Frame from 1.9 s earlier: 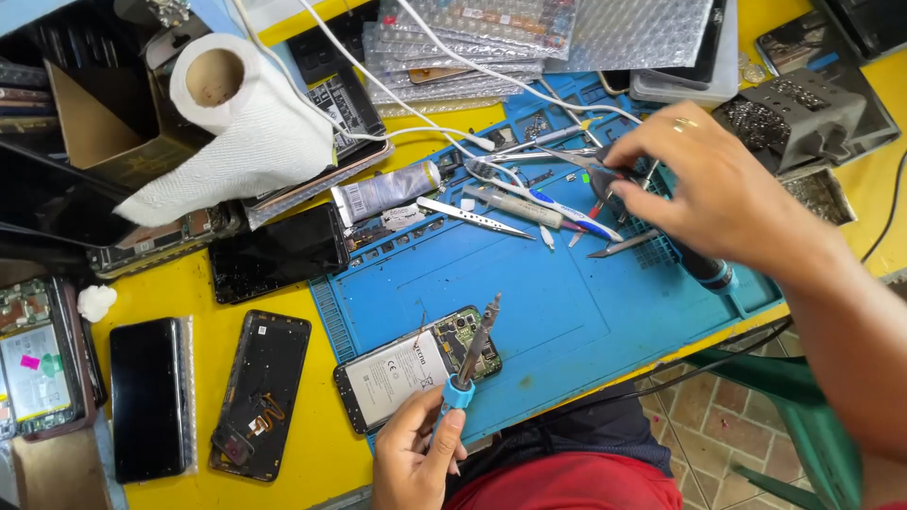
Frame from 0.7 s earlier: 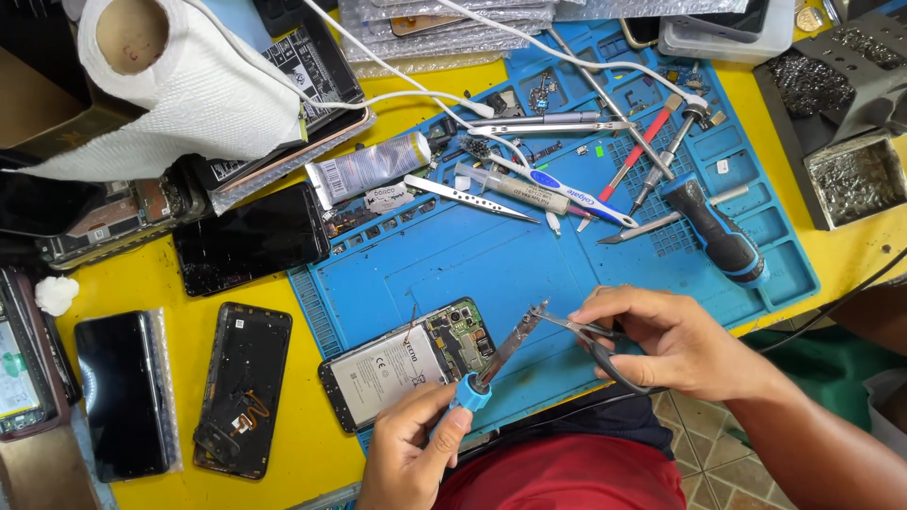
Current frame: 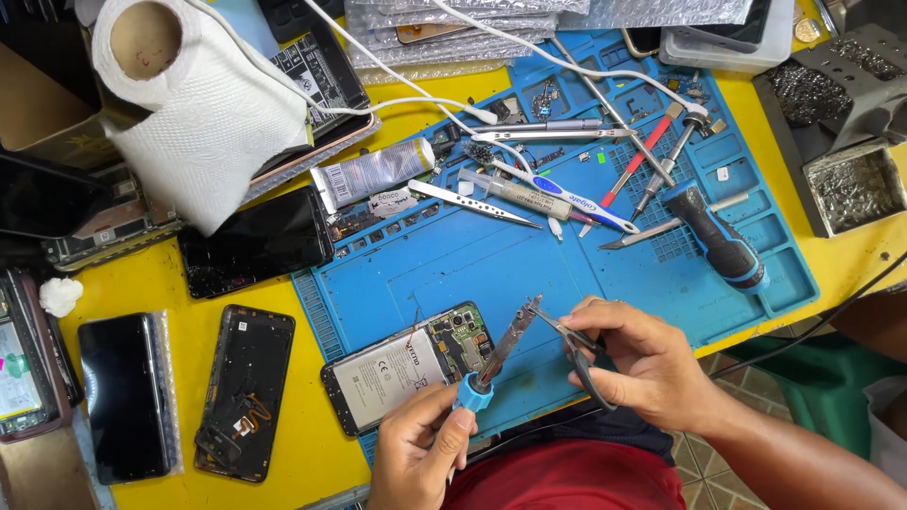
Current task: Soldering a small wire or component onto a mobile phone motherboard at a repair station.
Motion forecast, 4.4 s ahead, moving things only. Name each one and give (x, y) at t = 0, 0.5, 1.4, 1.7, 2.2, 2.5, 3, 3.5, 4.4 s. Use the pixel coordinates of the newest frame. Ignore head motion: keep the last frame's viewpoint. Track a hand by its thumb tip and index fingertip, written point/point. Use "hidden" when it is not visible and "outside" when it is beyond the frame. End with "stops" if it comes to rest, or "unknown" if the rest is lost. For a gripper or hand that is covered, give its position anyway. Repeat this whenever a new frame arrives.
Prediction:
black-handled scissors: (574, 346) (591, 339) (587, 340) (603, 335) (586, 339) (577, 341) (599, 335) (582, 340) (591, 336)
left hand: (468, 407)/(485, 402) (467, 405)/(485, 402) (466, 404)/(482, 419) (470, 405)/(481, 432) (467, 400)/(479, 429) (466, 401)/(480, 427) (469, 404)/(487, 408) (470, 400)/(485, 421) (469, 401)/(482, 425)
right hand: (580, 376)/(566, 327) (598, 366)/(575, 320) (592, 372)/(570, 324) (609, 369)/(584, 325) (588, 370)/(572, 323) (582, 372)/(567, 321) (604, 364)/(579, 322) (584, 370)/(569, 322) (600, 364)/(574, 320)

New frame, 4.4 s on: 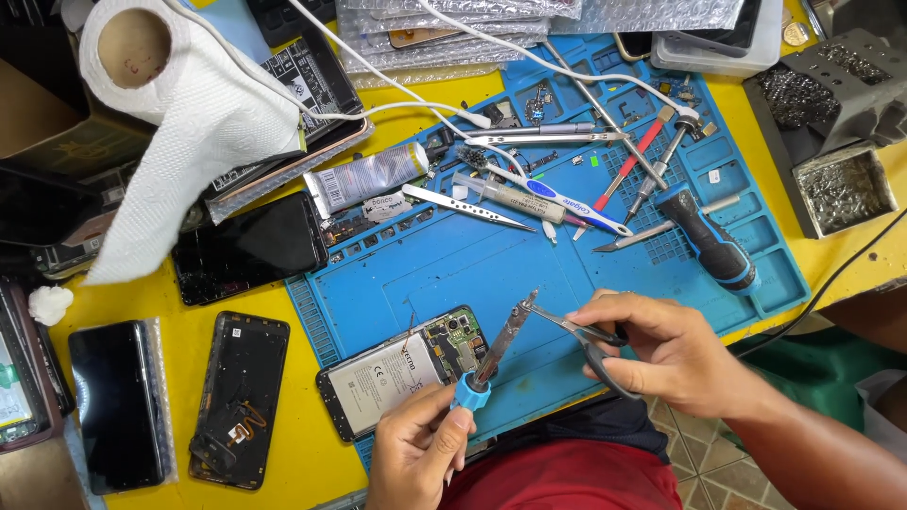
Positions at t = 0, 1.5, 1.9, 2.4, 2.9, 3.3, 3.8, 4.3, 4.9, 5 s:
soldering iron with blue handle: (473, 390) (443, 384) (432, 375) (444, 387) (442, 388) (443, 388) (450, 389) stops
black-handled scissors: (587, 339) (586, 302) stops
long blue and black screwdriver: (676, 201) (696, 226) (727, 330) (745, 389) (731, 391) (738, 389) (750, 378) (763, 388) (768, 391) (769, 393)
grey metal pen-shaped tool: (543, 129) (543, 129) (512, 155) (565, 147) stops
left hand: (466, 405)/(479, 429) (427, 400)/(469, 406) (415, 389)/(456, 398) (429, 401)/(470, 407) (425, 404)/(466, 410) (428, 405)/(468, 405) (436, 406)/(472, 406) (439, 409)/(465, 431) (443, 409)/(475, 423) (443, 410)/(472, 422)
right hand: (597, 367)/(570, 323) (701, 253)/(710, 196) (730, 366)/(736, 300) (758, 430)/(750, 357) (749, 439)/(738, 366) (758, 431)/(749, 367) (771, 408)/(756, 348) (772, 416)/(758, 361) (780, 412)/(761, 375) (781, 413)/(760, 377)

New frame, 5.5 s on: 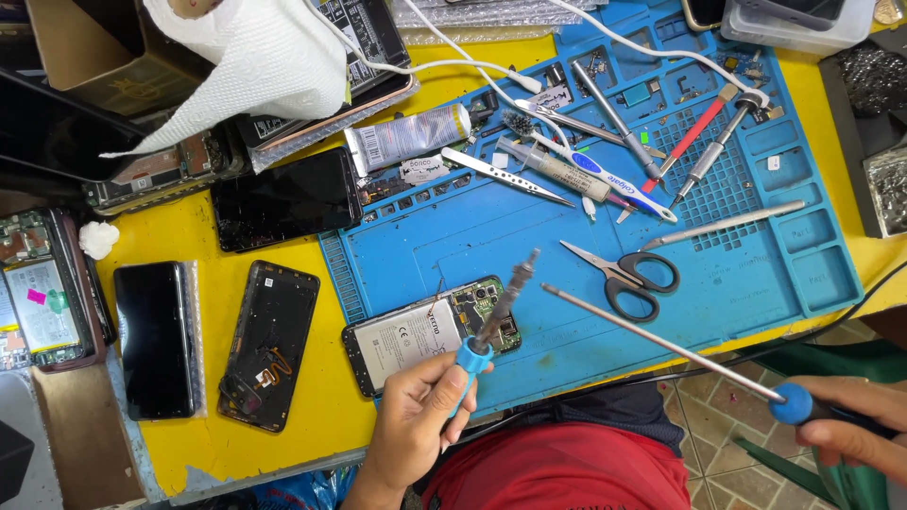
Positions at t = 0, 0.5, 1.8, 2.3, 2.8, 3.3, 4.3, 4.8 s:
long blue and black screwdriver: (791, 404) (851, 350) (795, 386) (796, 385) (798, 384) (802, 366) (786, 397) (778, 403)
left hand: (461, 370)/(491, 371) (454, 373)/(481, 344) (471, 383)/(472, 364) stops
right hand: (808, 426)/(778, 388) (835, 368)/(845, 337) (797, 426)/(799, 350) (798, 425)/(796, 348) (799, 427)/(801, 346) (806, 402)/(808, 333) (806, 411)/(777, 381) (789, 403)/(772, 433)

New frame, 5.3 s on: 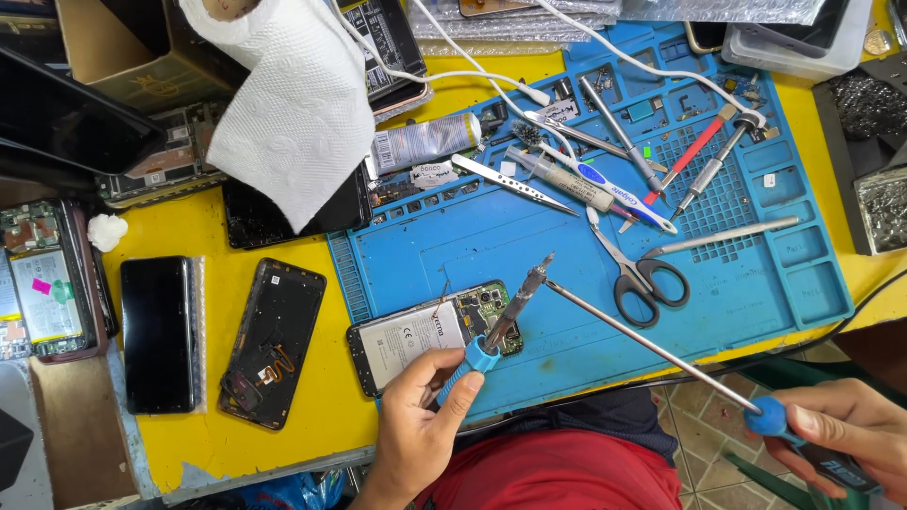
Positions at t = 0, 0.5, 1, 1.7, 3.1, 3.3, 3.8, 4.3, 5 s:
soldering iron with blue handle: (483, 354) (483, 355) (482, 355) (463, 378) (711, 419) (756, 390) (769, 360) (779, 365) (777, 366)
long blue and black screwdriver: (765, 415) (766, 428) (761, 432) (767, 242) (743, 128) stops
silver scalpel: (723, 235) (723, 235) (723, 235) (723, 235) outside outside outside outside outside
left hand: (476, 379)/(472, 360) (475, 380)/(469, 362) (475, 381)/(470, 363) (472, 399)/(472, 392) (710, 438)/(707, 429) (757, 408)/(749, 399) (768, 372)/(755, 365) (777, 375)/(771, 374) (778, 377)/(766, 367)
right hand: (774, 407)/(754, 447) (775, 411)/(752, 459) (772, 416)/(753, 466) (767, 268)/(785, 235) outside outside outside outside outside

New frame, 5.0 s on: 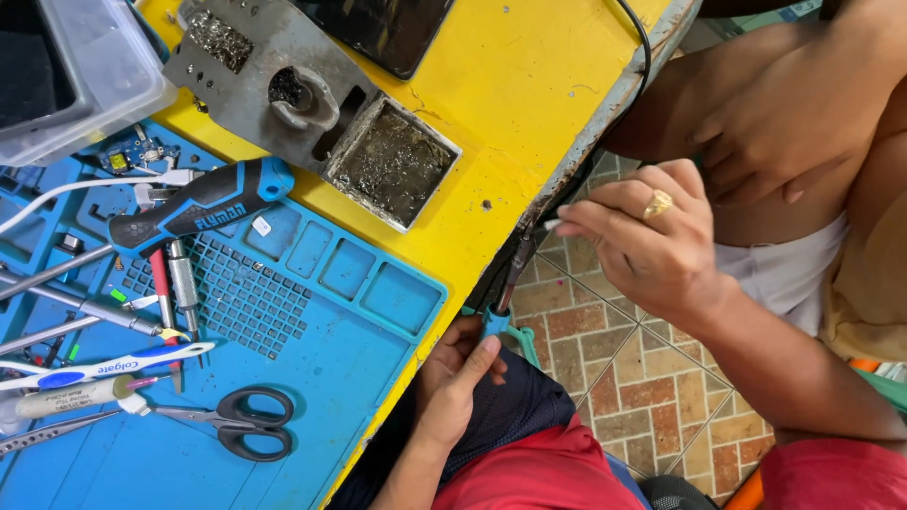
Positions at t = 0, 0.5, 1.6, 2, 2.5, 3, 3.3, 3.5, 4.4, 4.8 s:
soldering iron with blue handle: (496, 322) (498, 317) (506, 317) (508, 317) (507, 319) (503, 325) (505, 326) (506, 326) outside outside
silver scalpel: (554, 225) (570, 194) (558, 222) (559, 223) (565, 197) (555, 217) (560, 203) (560, 201) (91, 398) (124, 388)
left hand: (495, 341)/(493, 324) (494, 336)/(505, 322) (509, 341)/(516, 336) (517, 343)/(509, 327) (510, 344)/(517, 336) (490, 336)/(525, 338) (487, 333)/(520, 352) (488, 336)/(527, 338) outside outside
right hand: (553, 217)/(566, 210) (569, 187)/(581, 178) (558, 216)/(573, 210) (558, 218)/(572, 210) (570, 190)/(577, 184) (551, 216)/(563, 201) (559, 199)/(572, 188) (562, 198)/(573, 190) (62, 471)/(16, 488) outside

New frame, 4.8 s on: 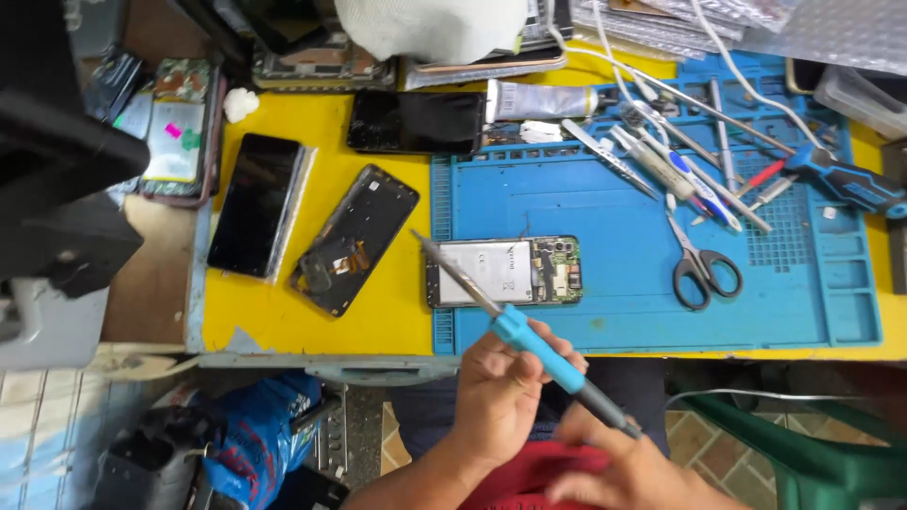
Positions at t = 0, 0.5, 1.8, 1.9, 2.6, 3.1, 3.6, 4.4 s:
soldering iron with blue handle: (513, 327) (699, 329) (750, 317) (761, 315) (764, 320) (742, 315) (601, 295) (616, 247)
spool of solder wire: hidden hidden hidden hidden hidden (501, 161) (500, 299) (459, 195)
left hand: (534, 363)/(545, 332) (664, 358)/(671, 357) (491, 327)/(497, 317) (500, 230)/(506, 220) unknown
right hand: (550, 496)/(561, 447) (696, 378)/(704, 319) (737, 347)/(758, 310) (742, 349)/(760, 310) (753, 352)/(765, 320) (689, 357)/(692, 332) (541, 317)/(563, 317) (550, 313)/(587, 270)

